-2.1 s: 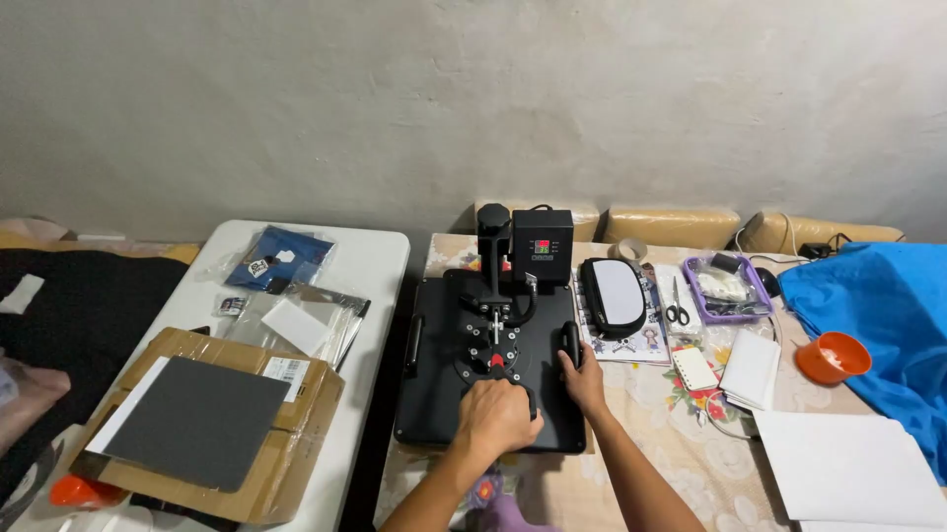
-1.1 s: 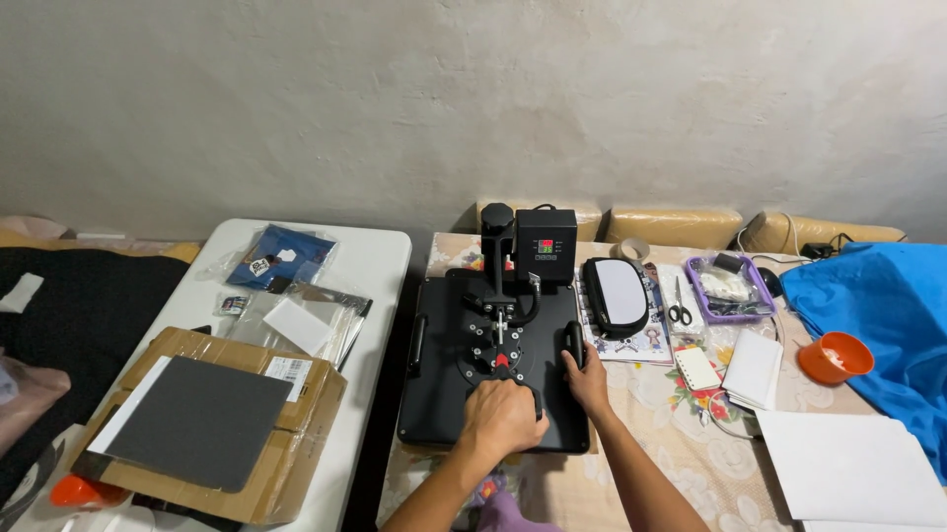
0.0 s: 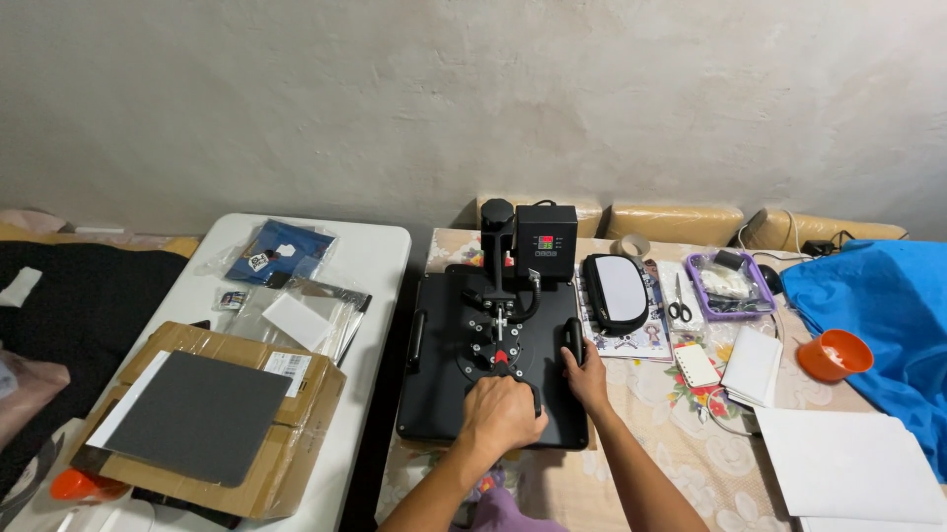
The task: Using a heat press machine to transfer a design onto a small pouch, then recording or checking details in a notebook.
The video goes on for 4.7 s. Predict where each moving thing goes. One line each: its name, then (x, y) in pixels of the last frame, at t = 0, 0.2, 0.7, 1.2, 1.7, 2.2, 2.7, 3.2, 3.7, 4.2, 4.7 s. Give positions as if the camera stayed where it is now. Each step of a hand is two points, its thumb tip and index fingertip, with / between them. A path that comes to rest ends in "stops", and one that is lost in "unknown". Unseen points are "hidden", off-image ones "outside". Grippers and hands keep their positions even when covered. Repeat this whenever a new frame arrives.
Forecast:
left hand: (541, 408)/(516, 414) (541, 407)/(516, 414) (541, 406)/(517, 414) (542, 407)/(517, 413) (541, 408)/(518, 414) (541, 408)/(518, 413) (530, 413)/(502, 416) (531, 409)/(497, 419) (531, 411)/(501, 416) (538, 410)/(514, 419) (538, 403)/(513, 420)

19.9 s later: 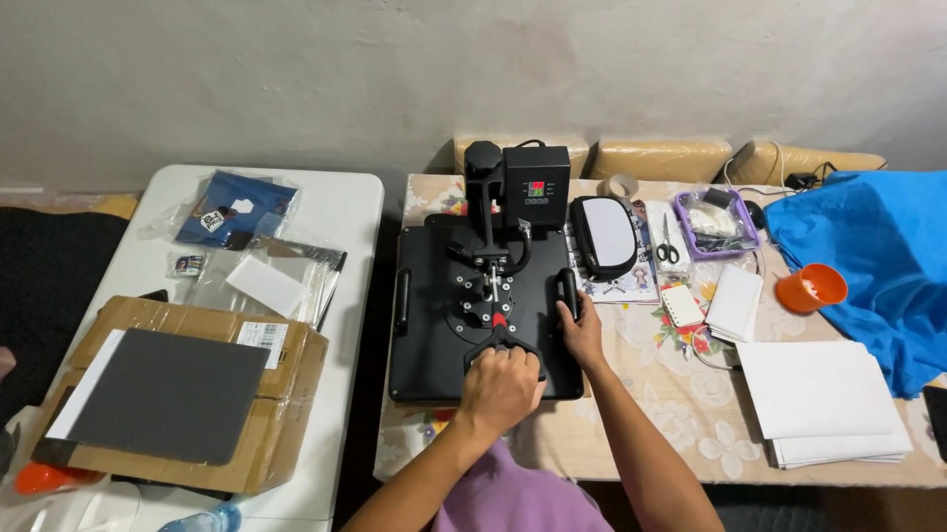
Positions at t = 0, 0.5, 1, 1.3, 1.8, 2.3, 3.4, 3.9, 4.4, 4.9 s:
black heat press machine: (485, 299) (486, 297) (487, 295) (487, 296) (487, 296) (486, 295) (486, 298) (481, 295) (431, 278) (393, 228)
left hand: (540, 379)/(526, 377) (535, 376)/(527, 377) (535, 373)/(526, 376) (534, 373)/(526, 376) (530, 373)/(531, 369) (529, 358)/(532, 344) (522, 170)/(504, 153) (569, 271)/(551, 250) (503, 337)/(496, 317) (357, 296)/(356, 287)
right hand: (560, 301)/(573, 288) (560, 303)/(572, 288) (560, 304)/(571, 289) (560, 304)/(572, 288) (560, 304)/(572, 289) (560, 303)/(570, 290) (562, 297)/(572, 282) (558, 323)/(576, 298) (496, 405)/(498, 351) (585, 378)/(583, 369)

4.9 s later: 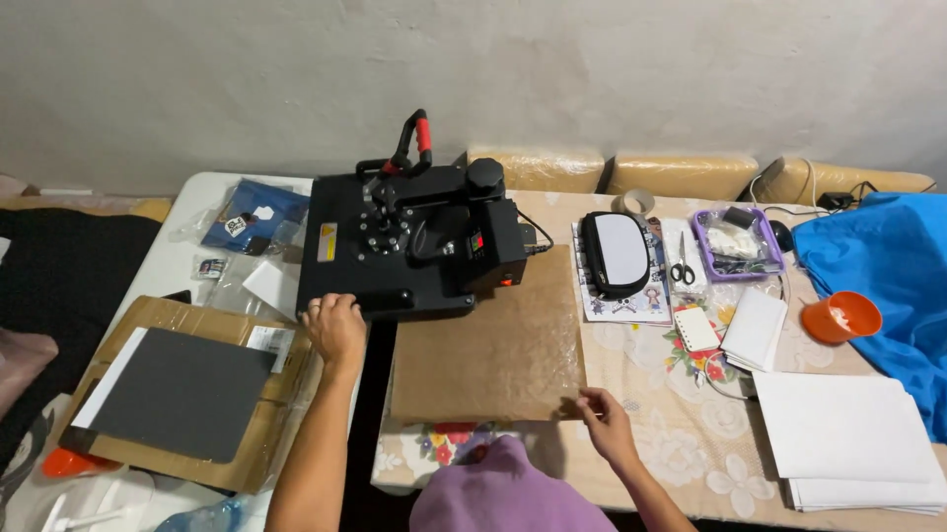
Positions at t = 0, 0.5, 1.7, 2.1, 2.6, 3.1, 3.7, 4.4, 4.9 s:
brown Teflon sheet: (488, 343) (487, 338) (639, 497) (650, 506) (656, 468) (652, 481) (649, 482) (656, 445) (656, 446)
left hand: (355, 307)/(354, 298) (395, 407)/(396, 415) outside outside (596, 459)/(575, 449) outside/(582, 498) (586, 512)/(556, 490) (565, 493)/(563, 490) (571, 491)/(564, 487)
right hand: (578, 400)/(578, 391) (588, 413)/(587, 420) outside outside (762, 442)/(759, 434) outside/(683, 496) (677, 506)/(683, 467) (708, 462)/(725, 434) (722, 498)/(750, 481)

